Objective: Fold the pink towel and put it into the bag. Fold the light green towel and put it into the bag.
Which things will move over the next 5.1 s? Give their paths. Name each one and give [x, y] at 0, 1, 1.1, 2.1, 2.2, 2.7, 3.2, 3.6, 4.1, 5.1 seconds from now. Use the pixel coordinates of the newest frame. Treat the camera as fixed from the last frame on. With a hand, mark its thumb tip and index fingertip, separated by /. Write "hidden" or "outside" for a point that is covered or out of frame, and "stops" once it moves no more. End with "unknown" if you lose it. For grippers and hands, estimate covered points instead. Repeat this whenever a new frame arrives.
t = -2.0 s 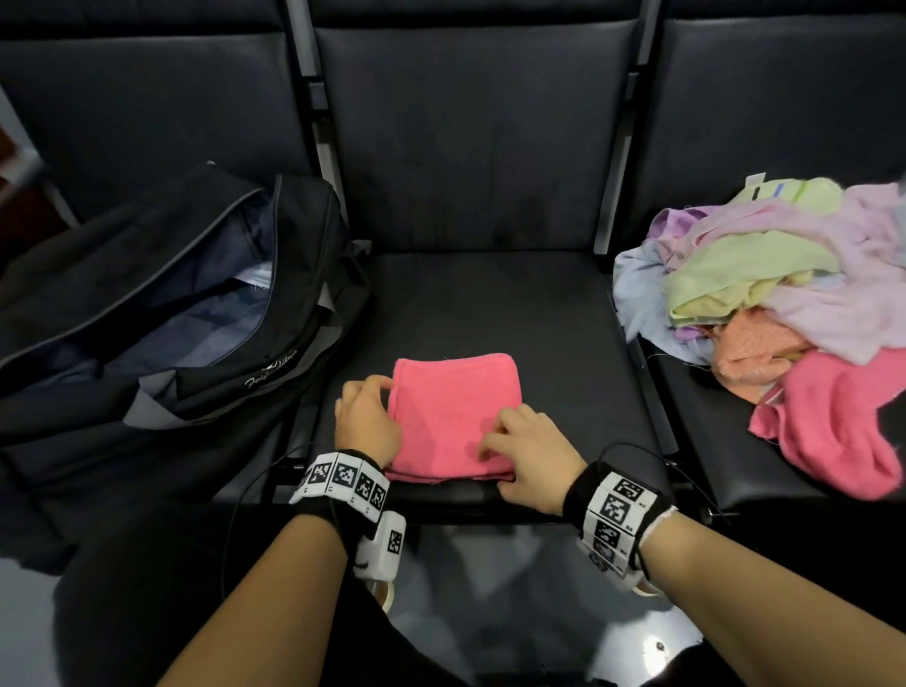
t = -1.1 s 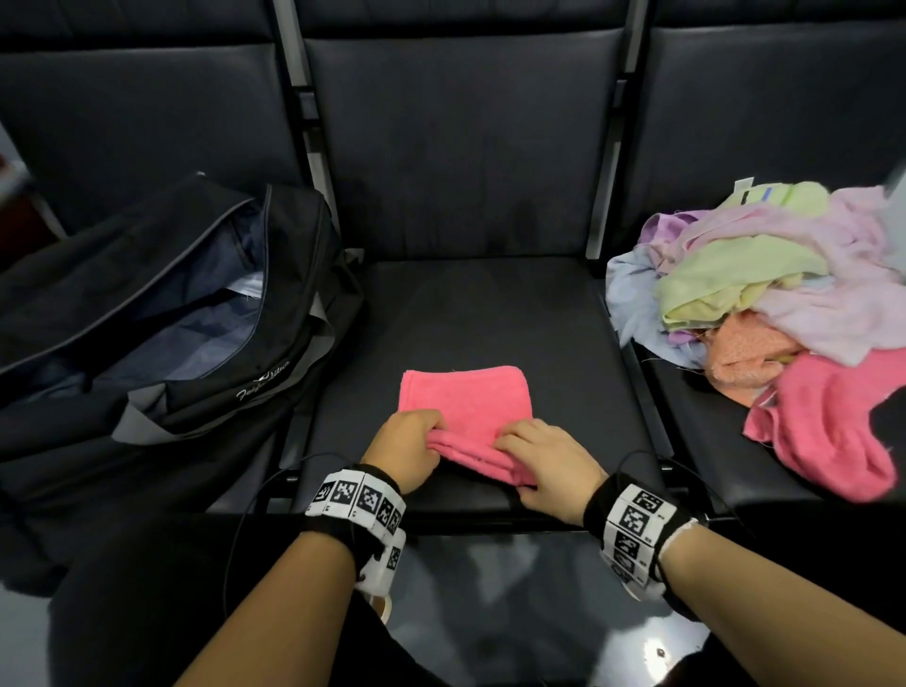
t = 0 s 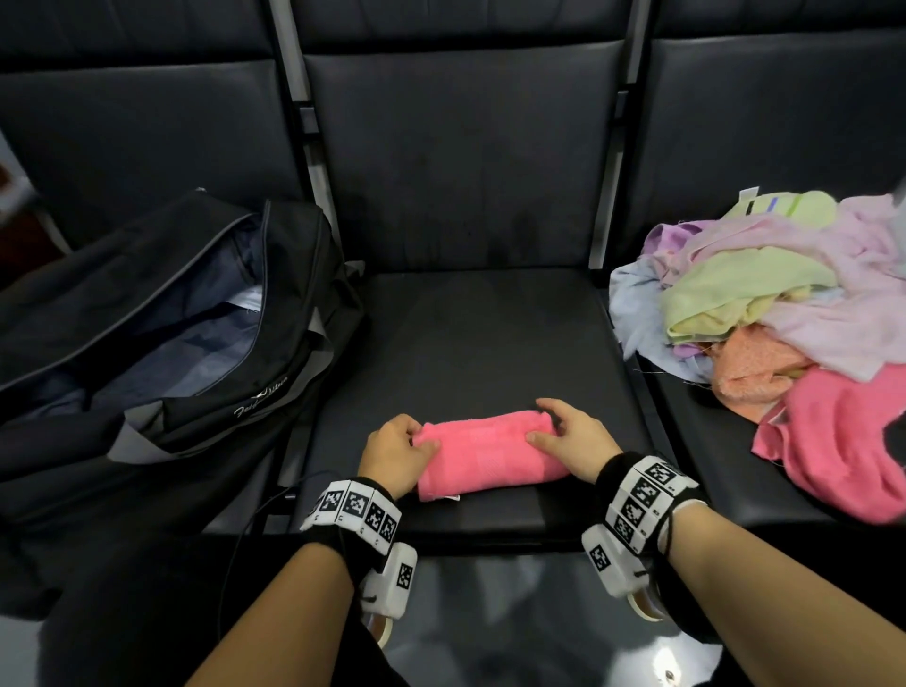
pink towel: [488, 453] [372, 392] [329, 376] [252, 328] [257, 329] [223, 324] stops
light green striped towel: [739, 286] [739, 286] [739, 286] [739, 286] [739, 286] [739, 286] [739, 286] [712, 296] [719, 309] [605, 372]
left hand: [435, 439]/[424, 437] [363, 377]/[356, 342] [306, 351]/[297, 326] [221, 328]/[224, 318] [224, 325]/[223, 314] [235, 287]/[239, 269] [593, 305]/[605, 294] [699, 329]/[689, 300] [710, 247]/[737, 245] [613, 269]/[641, 284]
right hand: [527, 437]/[535, 404] [344, 334]/[328, 280] [316, 323]/[307, 267] [257, 332]/[237, 313] [265, 335]/[245, 317] [308, 299]/[287, 279] [695, 316]/[681, 289] [766, 312]/[746, 286] [823, 238]/[810, 240] [723, 389]/[735, 400]

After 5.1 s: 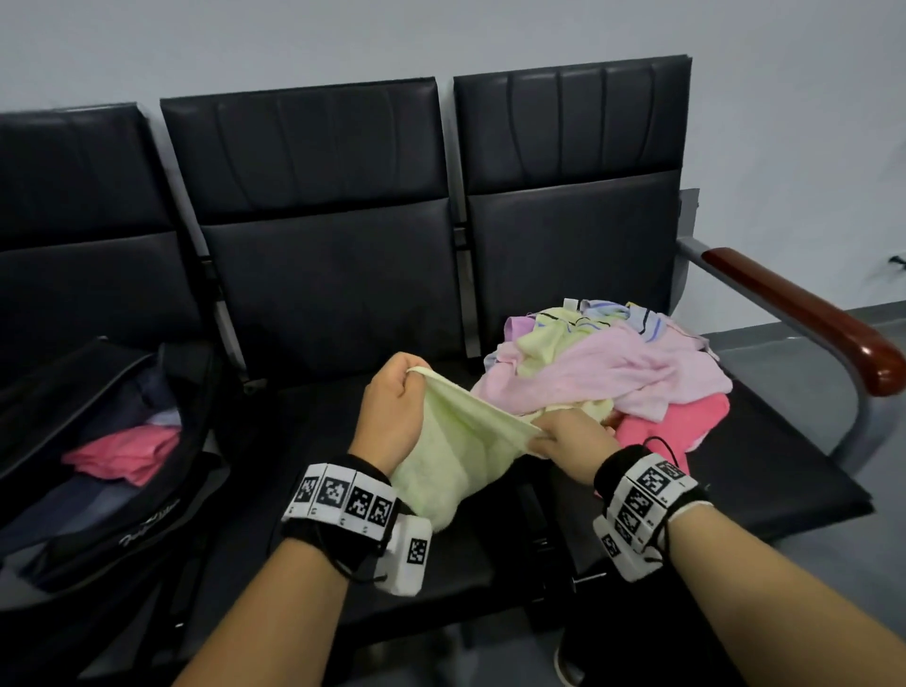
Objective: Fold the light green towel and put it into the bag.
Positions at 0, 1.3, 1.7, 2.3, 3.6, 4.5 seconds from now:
light green striped towel: [456, 446] [397, 487] [449, 482] [374, 471] [401, 512] [353, 470]
light pink towel: [595, 371] [511, 391] [561, 375] stops
left hand: [412, 370]/[431, 379] [249, 391]/[271, 380] [327, 372]/[349, 367] [287, 451]/[300, 438] [357, 474]/[366, 458] [225, 420]/[224, 421]
right hand: [529, 446]/[537, 453] [544, 381]/[532, 370] [548, 403]/[544, 371] [383, 407]/[369, 411] [352, 461]/[348, 473] [442, 473]/[429, 480]

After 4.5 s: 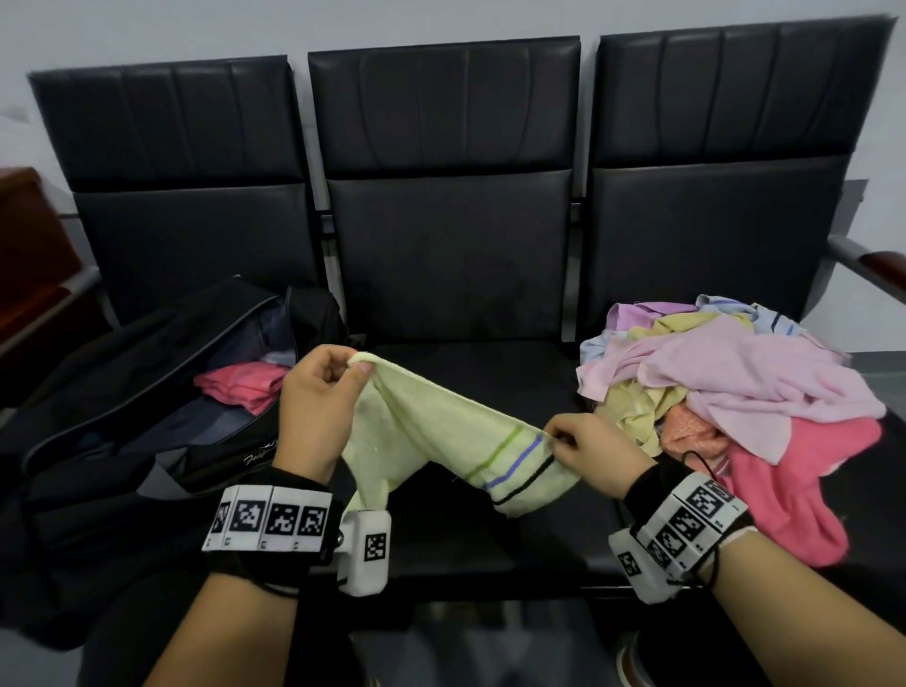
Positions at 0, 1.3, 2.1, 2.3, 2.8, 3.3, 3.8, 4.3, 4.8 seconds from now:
light green striped towel: [446, 432] [454, 475] [450, 479] [446, 478] [417, 446] [408, 410] [426, 401] [437, 337] [459, 466]
left hand: [366, 360]/[366, 361] [439, 405]/[443, 398] [456, 405]/[460, 395] [430, 401]/[440, 393] [324, 341]/[334, 329] [259, 337]/[271, 321] [228, 326]/[242, 313] [263, 280]/[276, 270] [331, 464]/[334, 471]
right hand: [555, 448]/[543, 453] [476, 413]/[477, 416] [450, 399]/[461, 410] [458, 431]/[460, 431] [516, 474]/[530, 464] [551, 349]/[551, 350] [577, 294]/[578, 287] [595, 248]/[587, 249] [592, 429]/[590, 433]

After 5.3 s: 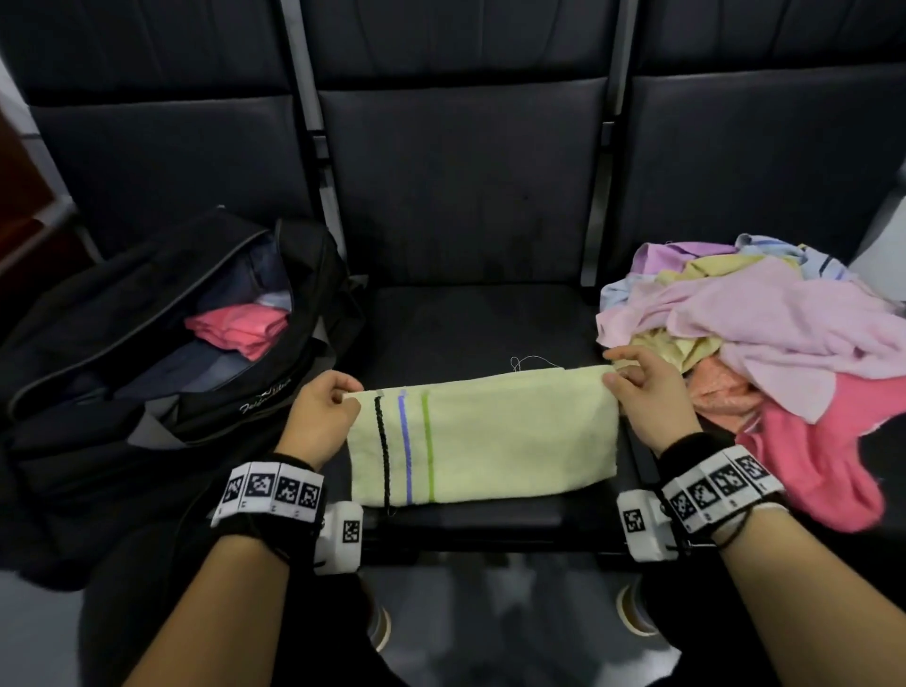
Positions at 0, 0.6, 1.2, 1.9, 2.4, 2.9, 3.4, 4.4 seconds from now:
light green striped towel: [484, 436] [478, 428] [499, 443] [443, 446] [434, 446] [438, 435] [472, 446] [482, 464]
left hand: [350, 405]/[362, 394] [359, 442]/[372, 429] [389, 446]/[407, 446] [416, 458]/[423, 429] [376, 464]/[396, 430] [459, 501]/[450, 464] [433, 471]/[435, 462] [438, 448]/[431, 442]
right hand: [608, 377]/[606, 360] [575, 414]/[583, 412] [601, 413]/[591, 407] [473, 445]/[460, 430] [473, 489]/[455, 474] [495, 478]/[473, 471] [529, 440]/[509, 423] [519, 455]/[536, 466]

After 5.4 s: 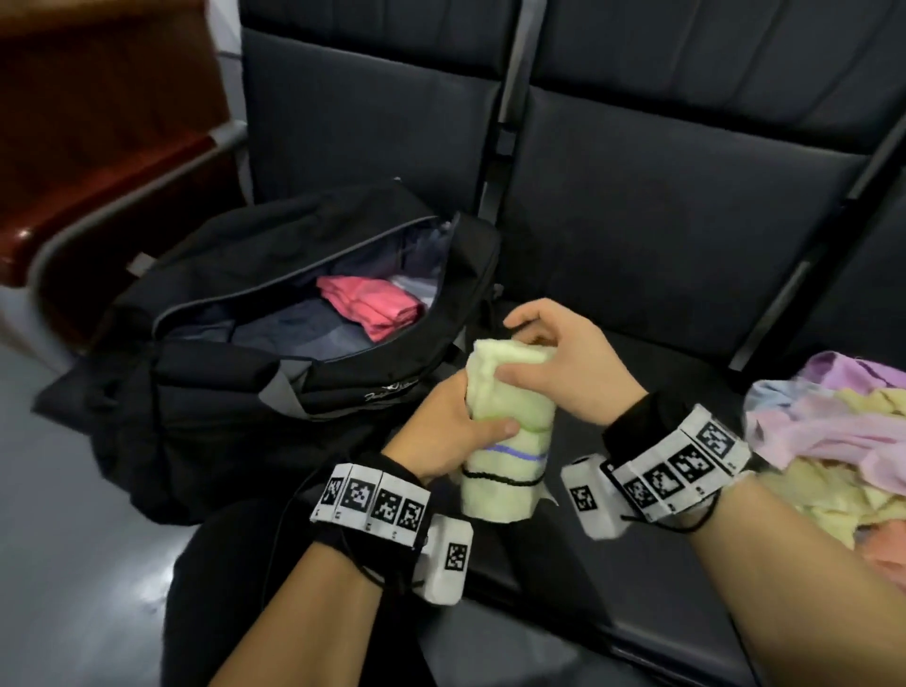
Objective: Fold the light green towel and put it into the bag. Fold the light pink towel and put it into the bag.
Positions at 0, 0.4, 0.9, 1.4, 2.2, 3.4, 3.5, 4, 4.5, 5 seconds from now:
light green striped towel: [507, 429] [357, 324] [328, 317] [325, 323] stops
light pink towel: [814, 428] [814, 428] [814, 428] [814, 428] outside [733, 510] [673, 514] [595, 465] [671, 522] [692, 534]
left hand: [512, 427]/[512, 380] [346, 315]/[353, 318] [316, 334]/[307, 310] [402, 315]/[393, 288] [825, 463]/[834, 438] [722, 420]/[761, 411] [644, 402]/[680, 410] [465, 316]/[480, 313] [643, 426]/[701, 420] [710, 457]/[706, 469]
right hand: [497, 372]/[505, 328] [384, 321]/[386, 313] [367, 335]/[357, 329] [460, 339]/[448, 326] outside [791, 436]/[808, 445] [729, 450]/[744, 459] [757, 504]/[739, 499] [726, 464]/[717, 472] [761, 509]/[749, 511]

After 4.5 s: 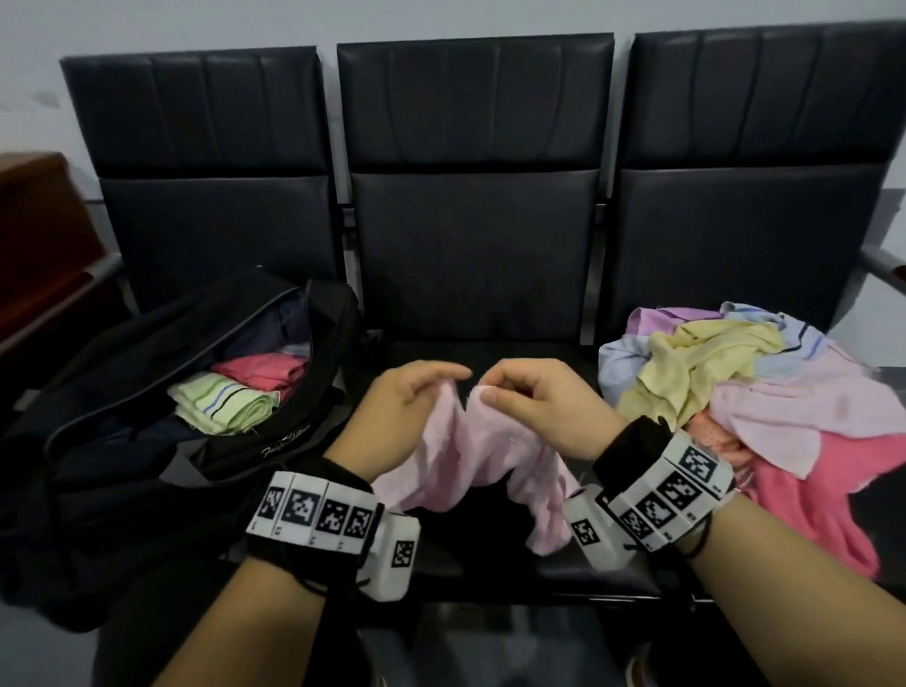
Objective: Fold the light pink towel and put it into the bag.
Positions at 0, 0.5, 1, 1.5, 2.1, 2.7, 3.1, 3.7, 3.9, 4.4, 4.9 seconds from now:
light pink towel: [474, 450] [506, 456] [457, 418] [475, 425] [478, 464] [484, 470] [486, 480] [466, 469] [453, 459] [424, 414] [458, 399]
left hand: [433, 388]/[467, 371] [478, 393]/[475, 402] [333, 324]/[335, 339] [368, 311]/[374, 326] [445, 369]/[451, 364] [468, 383]/[476, 383] [476, 393]/[490, 392] [448, 378]/[461, 375] [412, 354]/[426, 353] [302, 310]/[314, 307] [279, 309]/[293, 309]
right hand: [482, 393]/[478, 400] [544, 423]/[539, 428] [613, 406]/[601, 414] [584, 365]/[559, 333] [517, 400]/[510, 404] [475, 395]/[469, 400] [473, 400]/[482, 400] [488, 465]/[508, 463] [513, 500]/[535, 493] [569, 410]/[573, 411] [603, 338]/[599, 337]

